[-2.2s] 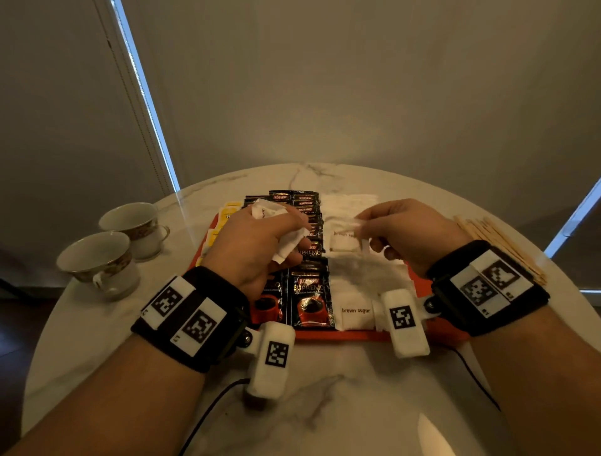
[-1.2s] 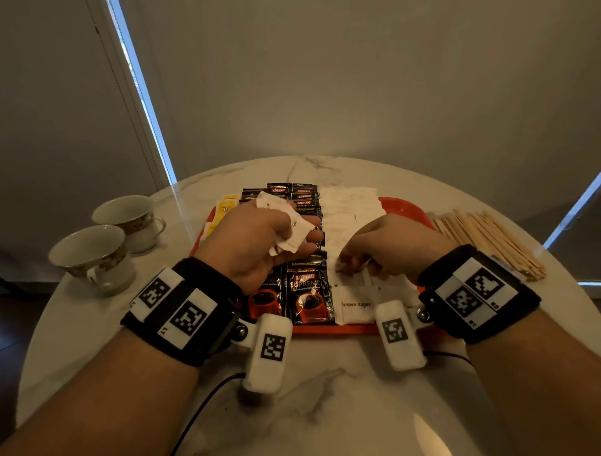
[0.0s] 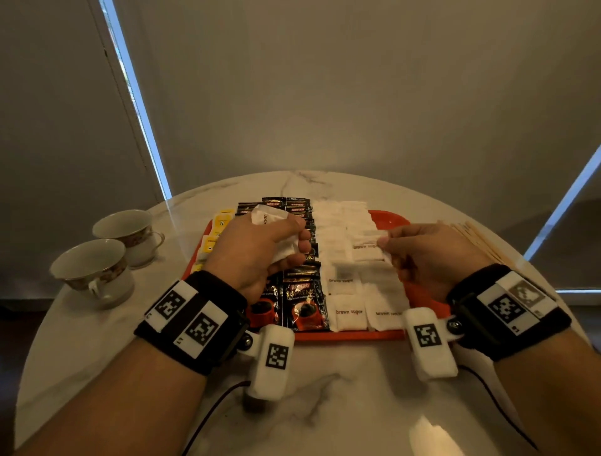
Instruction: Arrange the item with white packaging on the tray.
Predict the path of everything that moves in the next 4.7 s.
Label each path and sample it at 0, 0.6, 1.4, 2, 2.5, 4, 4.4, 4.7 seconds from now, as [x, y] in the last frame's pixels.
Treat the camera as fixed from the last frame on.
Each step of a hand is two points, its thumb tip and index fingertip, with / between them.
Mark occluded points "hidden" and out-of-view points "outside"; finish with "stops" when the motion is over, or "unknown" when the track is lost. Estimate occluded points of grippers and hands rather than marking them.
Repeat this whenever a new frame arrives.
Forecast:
white brown-sugar packet: [368, 246] [381, 280] stops
white brown-sugar packet: hidden hidden hidden hidden [314, 233] [339, 256] stops
white brown-sugar packet: hidden hidden hidden hidden hidden [307, 234] [317, 226] [323, 227]
bunch of white sugar packets: [275, 230] [273, 232] [285, 241] [299, 230] [287, 221] hidden hidden hidden
left hand: [303, 217]/[302, 221] [296, 219]/[298, 220] [287, 254]/[307, 233] [305, 232]/[311, 223] [319, 243]/[313, 225] [307, 230]/[311, 232] [303, 236]/[293, 218] [308, 237]/[316, 216]
right hand: [379, 246]/[378, 248] [394, 268]/[395, 265] [402, 225]/[395, 232] [375, 213]/[369, 213] [327, 221]/[325, 232] [323, 224]/[321, 224] [323, 229]/[325, 230] [337, 217]/[333, 218]

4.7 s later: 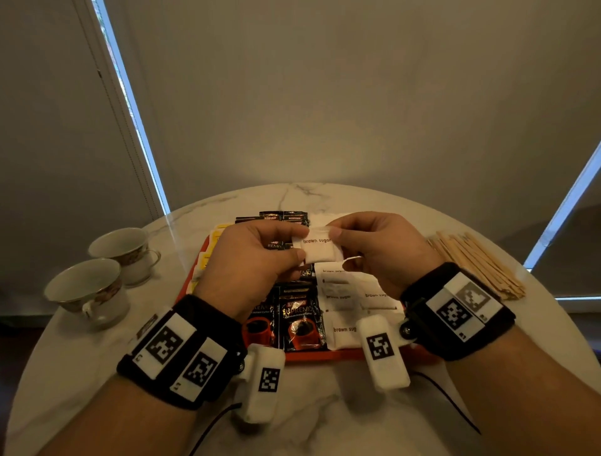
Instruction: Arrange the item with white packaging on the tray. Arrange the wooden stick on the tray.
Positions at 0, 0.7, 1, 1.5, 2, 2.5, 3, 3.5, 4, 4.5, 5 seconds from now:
white brown-sugar packet: [317, 244] [371, 269] stops
red tray with packets: [315, 287] [315, 287] [315, 287] [315, 287] [315, 287] [315, 287] [315, 287] [316, 257] [304, 231] stops
pile of wooden stir sticks: [475, 263] [475, 263] [475, 263] [475, 263] [475, 263] [475, 263] [475, 263] [456, 268] [454, 278] [383, 355] [378, 342]
left hand: [303, 253]/[310, 232] [294, 253]/[298, 235] [294, 250]/[298, 235] [294, 245]/[297, 233] [293, 244]/[296, 232] [315, 259]/[318, 249] [325, 358]/[333, 353] [320, 314]/[322, 307] [304, 267]/[307, 266] [321, 260]/[302, 270] [319, 263]/[303, 269]
right hand: [332, 233]/[327, 234] [378, 263]/[378, 262] [376, 238]/[371, 240] [393, 221]/[392, 232] [405, 219]/[400, 233] [415, 258]/[404, 265] [457, 235]/[464, 237] [434, 259]/[453, 253] [438, 269]/[455, 247] [353, 368]/[353, 301] [351, 368]/[375, 285]

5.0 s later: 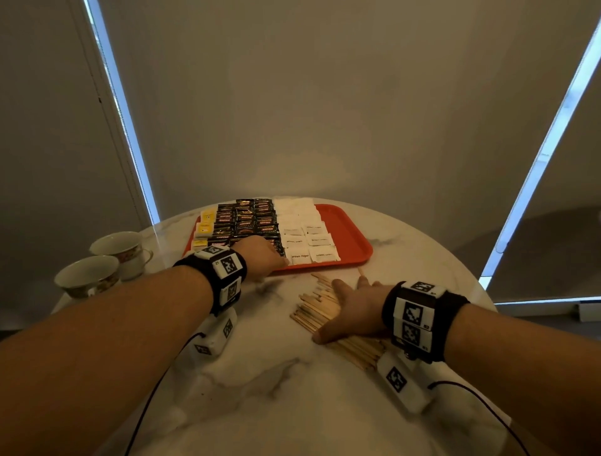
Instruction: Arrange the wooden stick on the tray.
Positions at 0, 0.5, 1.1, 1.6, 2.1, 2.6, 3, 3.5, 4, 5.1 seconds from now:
red tray with packets: [280, 236] [281, 239] [303, 270] [298, 267] stops
pile of wooden stir sticks: [338, 323] [278, 372] [262, 388] [292, 377] stops
bundle of wooden stir sticks: hidden hidden hidden [264, 297] [321, 209] [295, 199] [275, 224] [226, 216] [222, 211] [238, 218]
left hand: [289, 259]/[277, 266] [282, 261]/[274, 271] [300, 285]/[293, 306] [223, 221]/[239, 241] [268, 202]/[304, 243] [250, 198]/[297, 217] [256, 194]/[274, 201] [205, 177]/[219, 199] [224, 180]/[225, 197] [239, 194]/[227, 199]
right hand: [311, 338]/[336, 277] [272, 411]/[262, 331] [254, 438]/[247, 353] [238, 312]/[257, 321] [323, 152]/[322, 184] [273, 177]/[282, 192] [247, 237]/[251, 238] [248, 200]/[236, 225] [243, 199]/[232, 213] [264, 192]/[245, 219]

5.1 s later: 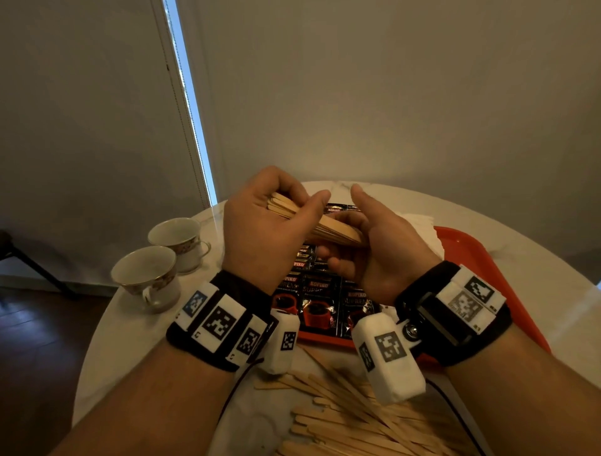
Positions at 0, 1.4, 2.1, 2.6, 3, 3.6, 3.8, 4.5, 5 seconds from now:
bundle of wooden stir sticks: [315, 220] [319, 225] [469, 268] [469, 315] [481, 319] [480, 316] [475, 315] [473, 315] [484, 329]
left hand: [322, 190]/[306, 197] [315, 153]/[327, 186] [449, 234]/[428, 240] [490, 348]/[483, 329] [494, 367]/[496, 342] [505, 376]/[497, 340] [485, 369]/[504, 341] [503, 379]/[509, 339] [457, 349]/[463, 342]
right hand: [350, 188]/[320, 220] [361, 198]/[365, 219] [454, 262]/[471, 268] [461, 308]/[488, 306] [491, 305]/[499, 311] [503, 281]/[487, 283] [486, 272]/[468, 268] [497, 274]/[463, 274] [475, 317]/[481, 310]

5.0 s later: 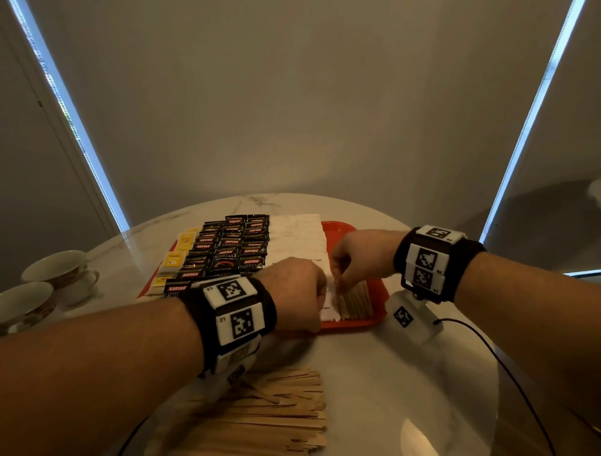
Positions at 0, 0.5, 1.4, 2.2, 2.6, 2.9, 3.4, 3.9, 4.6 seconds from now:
pile of wooden stir sticks: [252, 416] [252, 416] [241, 409] [249, 395] stops
bundle of wooden stir sticks: [354, 297] [353, 286] [350, 265] stops
bundle of wooden stir sticks: hidden hidden hidden [218, 240] [217, 208] [219, 216] [154, 234] [164, 232] [164, 228]
left hand: [317, 315]/[320, 309] [287, 321]/[283, 315] outside/[176, 370] [169, 195]/[206, 211] [175, 193]/[251, 217] [162, 185]/[229, 206] [109, 191]/[137, 229] [169, 201]/[169, 213] [151, 195]/[125, 212]
right hand: [332, 287]/[337, 281] [335, 336]/[332, 318] [197, 444]/[204, 372] [179, 204]/[200, 233] [175, 189]/[205, 207] [178, 225]/[206, 237] [192, 205]/[178, 241] [190, 220]/[192, 239] [204, 194]/[195, 225]

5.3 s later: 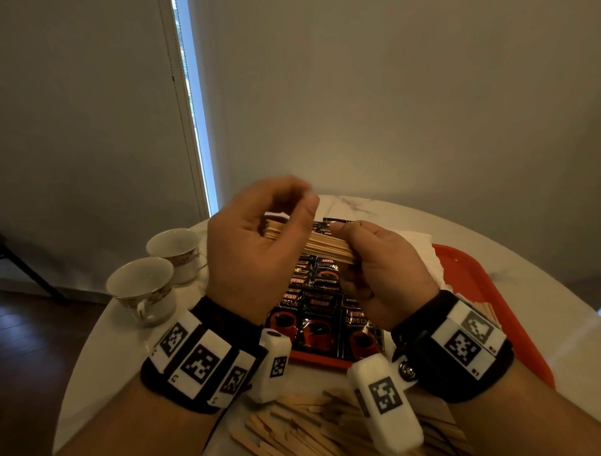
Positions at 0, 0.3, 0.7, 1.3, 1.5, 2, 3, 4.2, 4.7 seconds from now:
bundle of wooden stir sticks: [310, 243] [309, 239] [308, 253] [354, 208] [404, 213] [479, 263] [462, 280] [491, 289] [513, 313]
left hand: [310, 198]/[307, 187] [318, 200]/[303, 189] [343, 223]/[332, 255] [367, 182]/[368, 205] [417, 175]/[414, 195] [472, 238]/[450, 248] [455, 269]/[451, 273] [481, 318]/[492, 322] [409, 345]/[423, 350]
right hand: [334, 226]/[331, 239] [334, 223]/[327, 246] [322, 240]/[321, 266] [353, 241]/[401, 240] [396, 228]/[437, 229] [457, 262]/[470, 273] [468, 266]/[467, 262] [501, 332]/[498, 326] [432, 446]/[418, 387]

